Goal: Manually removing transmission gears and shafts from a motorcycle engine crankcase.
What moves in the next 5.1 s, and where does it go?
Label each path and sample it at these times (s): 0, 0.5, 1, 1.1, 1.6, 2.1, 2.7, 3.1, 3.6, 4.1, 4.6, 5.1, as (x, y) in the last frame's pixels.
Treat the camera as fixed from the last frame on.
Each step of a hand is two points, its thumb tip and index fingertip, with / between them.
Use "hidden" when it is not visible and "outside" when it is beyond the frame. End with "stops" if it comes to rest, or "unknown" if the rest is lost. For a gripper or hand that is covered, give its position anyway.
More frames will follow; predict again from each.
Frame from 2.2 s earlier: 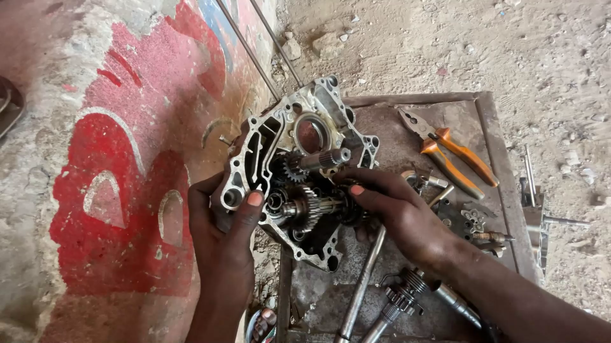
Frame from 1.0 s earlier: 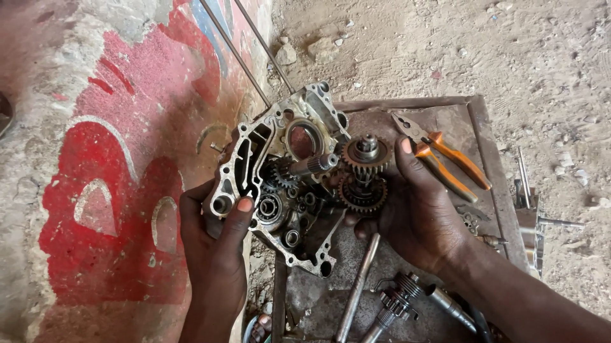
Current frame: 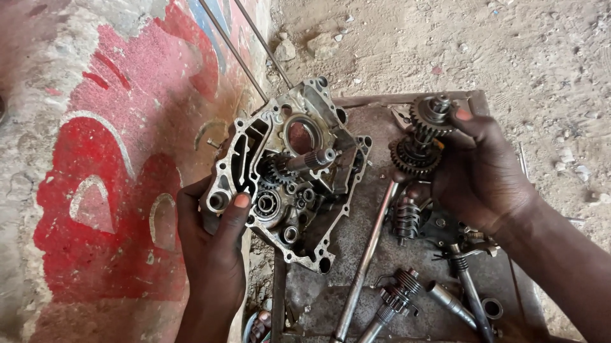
transmission shaft with large gears: (423, 136) (403, 169) (376, 195) (376, 195) (369, 202) (394, 207) (375, 213) (378, 210) (376, 210) (369, 208) stops
long splined transmission shaft with small gears: (297, 163) (297, 163) (297, 163) (297, 163) (297, 163) (297, 163) (297, 163) (297, 163) (292, 163) (327, 158) (341, 183) (343, 181)
right hand: (450, 121)/(421, 109) (394, 188)/(392, 152) (375, 202)/(366, 180) (384, 198)/(365, 168) (381, 207)/(353, 187) (407, 145)/(399, 131) (360, 185)/(364, 175) (362, 196)/(363, 187) (320, 174)/(309, 151) (348, 129)/(344, 135) (346, 145)/(349, 151) (350, 157)/(344, 153)

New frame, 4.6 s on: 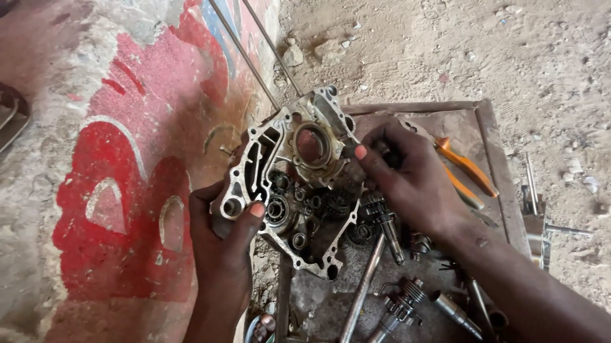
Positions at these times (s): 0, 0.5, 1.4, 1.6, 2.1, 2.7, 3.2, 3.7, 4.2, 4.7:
long splined transmission shaft with small gears: (351, 191) (353, 189) (401, 159) (428, 170) (409, 192) (397, 189) stops
right hand: (357, 154)/(359, 159) (360, 165)/(354, 161) (411, 117)/(414, 110) (439, 112)/(427, 105) (400, 152)/(407, 134) (305, 227)/(289, 184) (308, 226)/(297, 213) (308, 221)/(300, 215) (287, 236)/(293, 224) (300, 216)/(304, 215)

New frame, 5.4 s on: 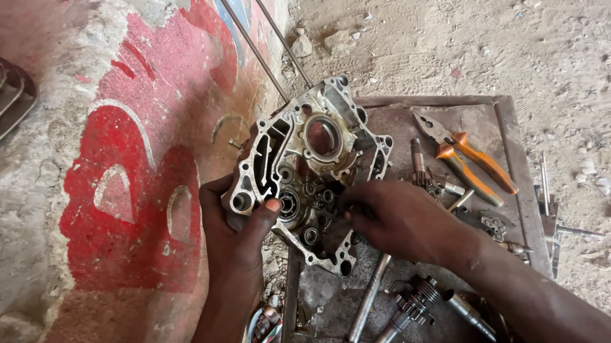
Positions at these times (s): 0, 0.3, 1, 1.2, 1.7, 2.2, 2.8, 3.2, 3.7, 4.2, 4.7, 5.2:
small steel gear: hidden hidden hidden (368, 202) (351, 221) (344, 224) hidden hidden hidden hidden hidden hidden
right hand: (350, 215)/(337, 211) (368, 242)/(329, 217) (357, 180)/(357, 185) (360, 194)/(337, 174) (344, 172)/(342, 206) (327, 203)/(297, 176) (324, 230)/(292, 172) (325, 229)/(296, 188) (319, 227)/(306, 206) (315, 225)/(313, 212) (317, 223)/(305, 210) (313, 230)/(298, 217)

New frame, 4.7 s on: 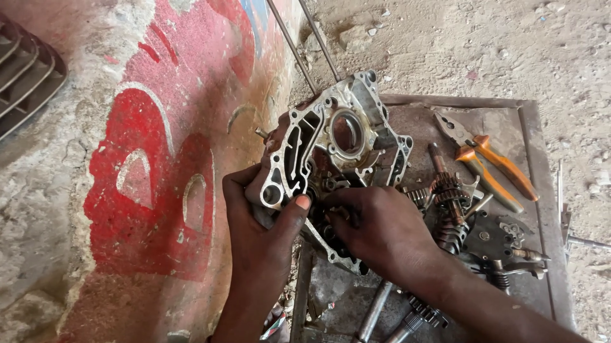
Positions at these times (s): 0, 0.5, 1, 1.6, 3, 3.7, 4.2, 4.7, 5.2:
aluminium crankcase half with two long studs: (331, 171) (330, 172) (331, 172) (331, 170) (317, 175) (320, 177) (318, 176) stops
thin metal washer: hidden hidden hidden hidden (344, 208) (352, 199) stops
left hand: (302, 198)/(267, 176) (302, 198)/(267, 176) (302, 198)/(267, 176) (301, 198)/(266, 174) (250, 184)/(256, 180) (252, 191)/(255, 183) (262, 194)/(256, 185) (258, 197)/(255, 196) (252, 200)/(242, 200)
right hand: (334, 219)/(321, 204) (330, 225)/(314, 211) (324, 223)/(323, 214) (322, 221)/(328, 211) (344, 203)/(346, 222) (356, 193)/(366, 219) (354, 193)/(362, 215) (353, 193)/(364, 216) (349, 193)/(358, 214)

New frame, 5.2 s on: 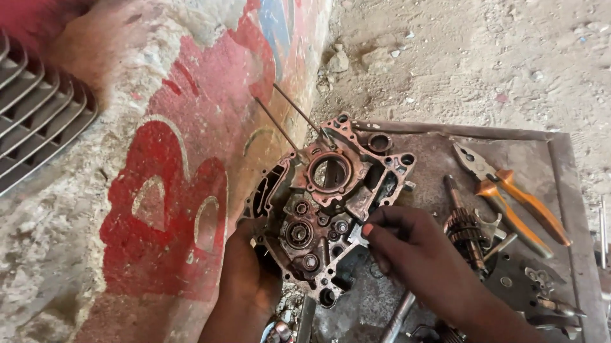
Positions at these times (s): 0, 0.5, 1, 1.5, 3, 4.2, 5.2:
small steel gear: hidden (397, 252) (386, 211) (370, 215) (353, 209) (379, 189) (398, 193)
thin metal washer: (359, 234) (371, 221) (369, 209) (368, 196) hidden (406, 185) (430, 182)
left hand: (261, 225)/(253, 224) (274, 223)/(216, 198) (385, 236)/(382, 188) (375, 222)/(368, 205) (361, 214)/(360, 210) (380, 197)/(390, 185) (396, 191)/(410, 186)
right hand: (358, 226)/(366, 249) (375, 222)/(374, 229) (407, 186)/(367, 185) (418, 171)/(356, 177) (369, 216)/(359, 197) (413, 186)/(417, 174) (435, 189)/(439, 161)

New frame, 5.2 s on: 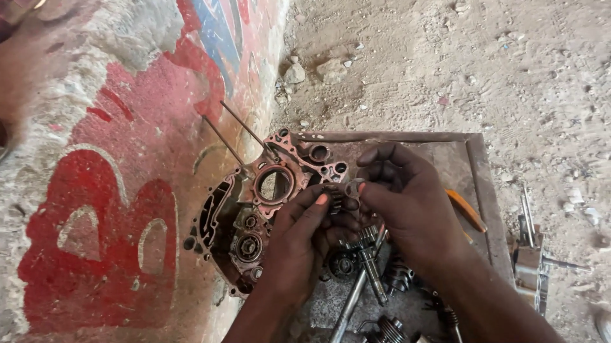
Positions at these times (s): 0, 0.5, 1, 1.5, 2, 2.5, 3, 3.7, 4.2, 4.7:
small steel gear: (331, 200) (338, 209) (324, 202) (334, 195) (328, 192) (326, 195) (333, 199) (329, 202) (325, 197) (310, 202)
thin metal washer: (355, 188) (350, 197) (363, 190) (347, 187) (322, 206) (335, 195) (337, 199) (329, 204) (325, 197) (310, 201)
left hand: (329, 198)/(343, 192) (329, 212)/(345, 197) (326, 205)/(332, 184) (331, 217)/(332, 178) (322, 219)/(326, 178) (319, 212)/(325, 176) (332, 216)/(334, 179) (330, 215)/(332, 180) (318, 211)/(325, 178) (309, 206)/(317, 184)
right hand: (360, 194)/(360, 169) (352, 199)/(353, 176) (365, 195)/(364, 171) (353, 193)/(350, 178) (342, 207)/(334, 189) (338, 204)/(339, 198) (337, 207)/(338, 194) (338, 214)/(325, 194) (344, 200)/(338, 185) (355, 265)/(352, 222)

